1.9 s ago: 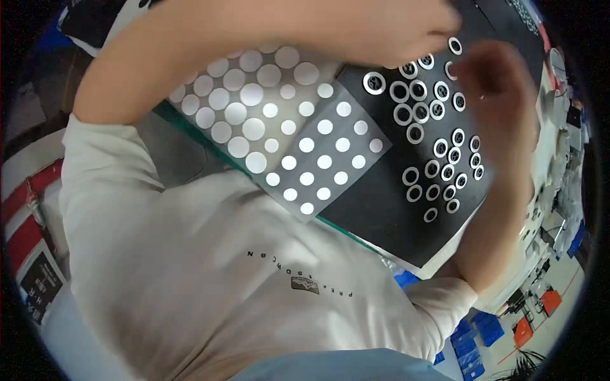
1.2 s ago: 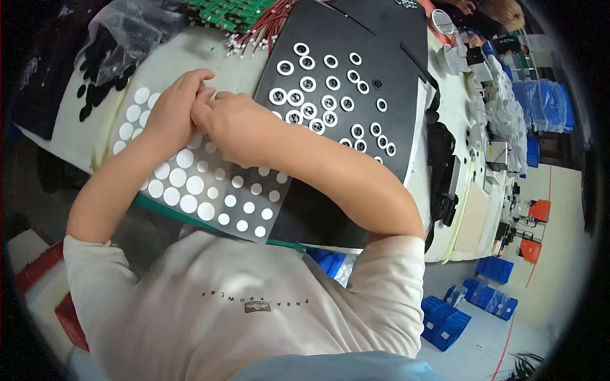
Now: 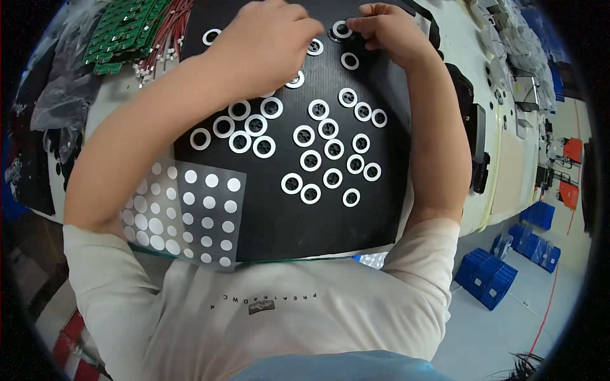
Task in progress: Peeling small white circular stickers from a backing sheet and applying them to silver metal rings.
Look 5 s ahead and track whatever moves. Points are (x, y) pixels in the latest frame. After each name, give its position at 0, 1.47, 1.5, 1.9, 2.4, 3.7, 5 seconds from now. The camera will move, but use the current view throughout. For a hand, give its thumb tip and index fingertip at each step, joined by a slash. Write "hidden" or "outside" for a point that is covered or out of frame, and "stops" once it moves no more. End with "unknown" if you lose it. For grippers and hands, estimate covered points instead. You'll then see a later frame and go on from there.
sheet of white circular stickers: (172, 208) (172, 208) (172, 208) (172, 208) (172, 208) (134, 192) (128, 188)
bunch of white-faced metal rings: (295, 124) (295, 124) (295, 124) (295, 124) (295, 124) (295, 124) (309, 53)
white ring-shaped sticker: (342, 30) (330, 41) (332, 41) (330, 41) (335, 36) (335, 36) hidden
left hand: (302, 41)/(309, 33) (306, 42)/(322, 25) (307, 44)/(323, 28) (307, 55)/(320, 40) (313, 43)/(321, 29) (133, 182)/(123, 151) unknown
right hand: (348, 23)/(355, 18) (339, 35)/(348, 32) (340, 35)/(349, 31) (340, 33)/(351, 28) (357, 19)/(366, 12) (355, 204)/(393, 166) (345, 126)/(387, 81)

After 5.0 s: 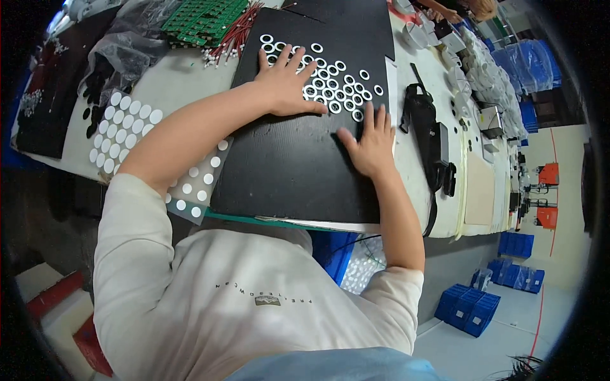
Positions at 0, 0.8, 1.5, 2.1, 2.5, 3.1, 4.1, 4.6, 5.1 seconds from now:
sheet of white circular stickers: (152, 152) (152, 152) (151, 149) (150, 149) (146, 141) stops
black plastic work board: (307, 116) (307, 116) (314, 113) (316, 129) (333, 131) (356, 28) (356, 80) (304, 159) (317, 133)
bunch of white-faced metal rings: (322, 78) (328, 79) (324, 74) (332, 80) (350, 77) (349, 11) (342, 2) stops
right hand: (340, 135)/(372, 105) (330, 121)/(360, 89) (380, 191)/(401, 178) (384, 188)/(377, 178) (411, 187)/(401, 172) (442, 82)/(438, 83) (470, 146)/(463, 139) (391, 233)/(393, 201) (391, 201)/(399, 190)

